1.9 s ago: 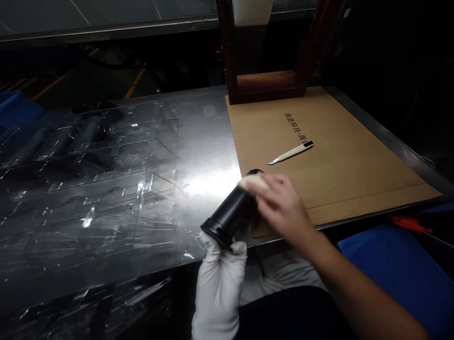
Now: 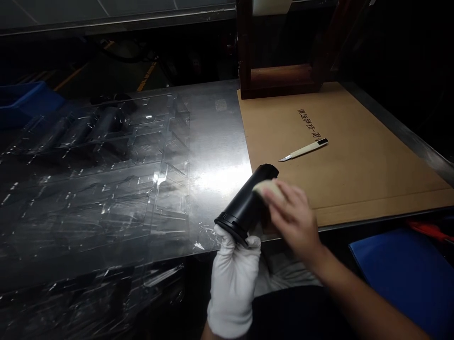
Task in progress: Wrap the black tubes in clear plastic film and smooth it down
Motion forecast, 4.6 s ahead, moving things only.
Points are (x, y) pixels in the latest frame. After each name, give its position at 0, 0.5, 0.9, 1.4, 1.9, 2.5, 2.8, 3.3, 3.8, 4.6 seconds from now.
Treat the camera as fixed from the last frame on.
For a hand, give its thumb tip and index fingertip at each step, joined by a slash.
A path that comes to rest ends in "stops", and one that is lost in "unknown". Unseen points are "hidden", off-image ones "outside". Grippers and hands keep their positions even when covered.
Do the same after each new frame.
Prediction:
black plastic tube: (246, 203) (248, 205) (249, 204) (253, 208) (256, 208) (254, 206) (249, 204) (251, 206) (251, 207) (253, 209)
beige half-round sponge: (268, 190) (275, 168) (286, 165) (274, 165) (276, 166) (285, 168) (284, 166) (282, 168) (281, 167) (279, 169)
right hand: (275, 210)/(264, 192) (279, 183)/(271, 168) (292, 175)/(286, 162) (282, 172)/(272, 162) (284, 174)/(274, 163) (284, 179)/(273, 170) (291, 175)/(283, 161) (284, 175)/(272, 168) stops

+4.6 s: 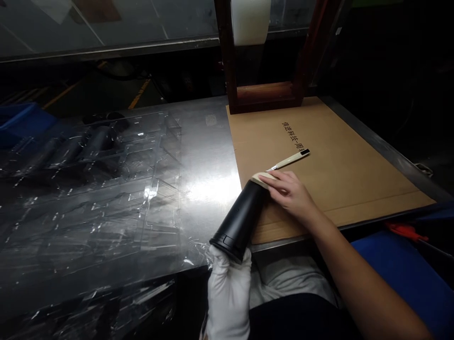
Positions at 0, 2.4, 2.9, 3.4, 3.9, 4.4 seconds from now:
black plastic tube: (240, 220) (251, 223) (252, 226) (255, 227) (258, 229) (253, 230)
beige half-round sponge: (263, 179) (254, 225) (257, 213) (263, 230) (264, 255) (254, 186)
left hand: (216, 249)/(216, 238) (236, 254)/(242, 242) (247, 261)/(243, 249) unknown
right hand: (270, 187)/(259, 178) (267, 231)/(249, 218) (272, 231)/(255, 217) (280, 246)/(260, 234) (279, 256)/(260, 247) (268, 191)/(258, 181)

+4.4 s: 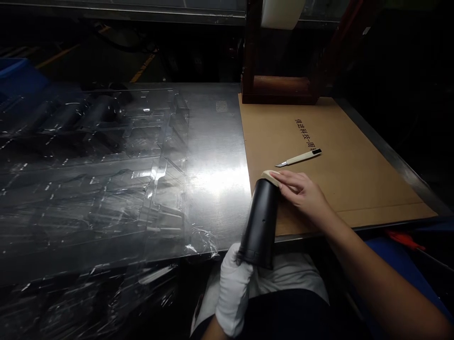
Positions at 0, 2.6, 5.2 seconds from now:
black plastic tube: (260, 223) outside (251, 183)
beige half-round sponge: (271, 178) (218, 155) (218, 155)
red air blow gun: (406, 241) outside (405, 236)
left hand: (254, 254)/(251, 253) outside (252, 181)/(242, 164)
right hand: (280, 186)/(270, 174) outside (361, 244)/(348, 242)

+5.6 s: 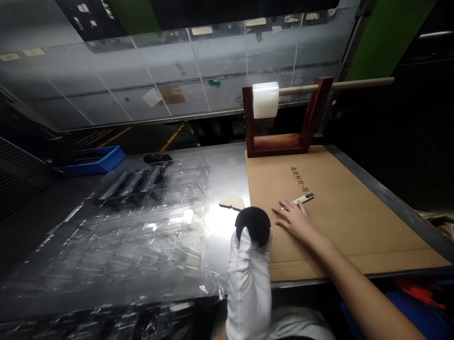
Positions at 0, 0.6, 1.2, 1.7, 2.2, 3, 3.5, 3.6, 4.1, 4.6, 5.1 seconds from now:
black plastic tube: (262, 228) (279, 226) (270, 206) (271, 202) (271, 202) (271, 202) (271, 202) (271, 202) (271, 202) (271, 202) (273, 196)
cream-handled craft knife: (299, 200) (334, 205) stops
roll of clear plastic film: (265, 100) (265, 100) (265, 100) (265, 100) (261, 99) (262, 93) (267, 90) (268, 90) (267, 92) (265, 94) (265, 95)
right hand: (279, 217)/(274, 208) (308, 239)/(305, 212) (277, 227)/(287, 201) (266, 133)/(269, 129) (267, 140)/(273, 140) (276, 159)/(281, 169) (285, 197)/(290, 207) (286, 197)/(291, 207) (285, 201)/(293, 208) (284, 202)/(290, 208) (281, 199)/(288, 207)

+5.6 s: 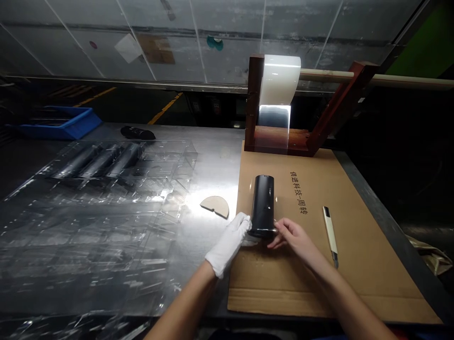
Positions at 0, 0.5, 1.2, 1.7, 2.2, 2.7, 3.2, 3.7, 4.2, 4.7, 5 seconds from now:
black plastic tube: (263, 206) (265, 207) (267, 209) (268, 209) (267, 208) (267, 209) (267, 210) (270, 212) stops
left hand: (252, 219)/(249, 228) (251, 222)/(251, 234) (252, 222)/(250, 232) (252, 225)/(253, 237) (250, 225)/(253, 234) (250, 225)/(253, 235) (254, 226)/(256, 237) (248, 229)/(249, 225) (261, 218)/(253, 195) (253, 193)/(264, 189) (257, 227)/(268, 226)
right hand: (274, 223)/(278, 231) (279, 229)/(283, 237) (283, 232)/(285, 241) (281, 232)/(287, 240) (283, 230)/(275, 226) (276, 232)/(269, 227) (277, 233)/(270, 228) (279, 234)/(273, 232) (281, 235)/(274, 235) (283, 236)/(273, 232) (279, 236)/(270, 231)

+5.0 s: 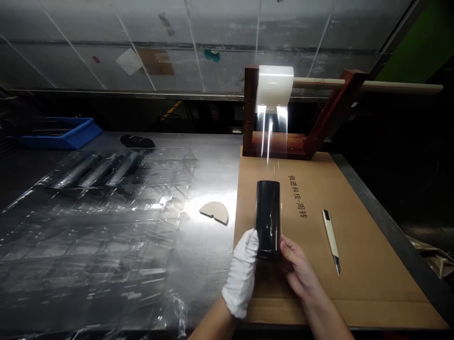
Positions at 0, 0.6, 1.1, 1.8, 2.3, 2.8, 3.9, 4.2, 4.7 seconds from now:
black plastic tube: (268, 219) (262, 218) (268, 220) (265, 222) (261, 225) (260, 225) (251, 224) stops
cream-handled craft knife: (331, 239) (331, 239) (331, 239) (331, 239) (331, 239) (331, 239) (319, 222) (325, 257) (291, 242)
left hand: (257, 233)/(268, 232) (258, 232)/(262, 234) (259, 235)/(266, 235) (255, 235)/(264, 233) (249, 233)/(259, 228) (244, 230)/(258, 226) (243, 239)/(247, 230) (242, 238)/(245, 226) (246, 238)/(249, 229)
right hand: (279, 242)/(270, 237) (287, 239)/(287, 236) (288, 242)/(288, 239) (278, 245)/(278, 238) (260, 222)/(271, 192) (270, 211)/(283, 182) (324, 215)/(319, 215) (325, 264)/(317, 256) (288, 243)/(292, 240)

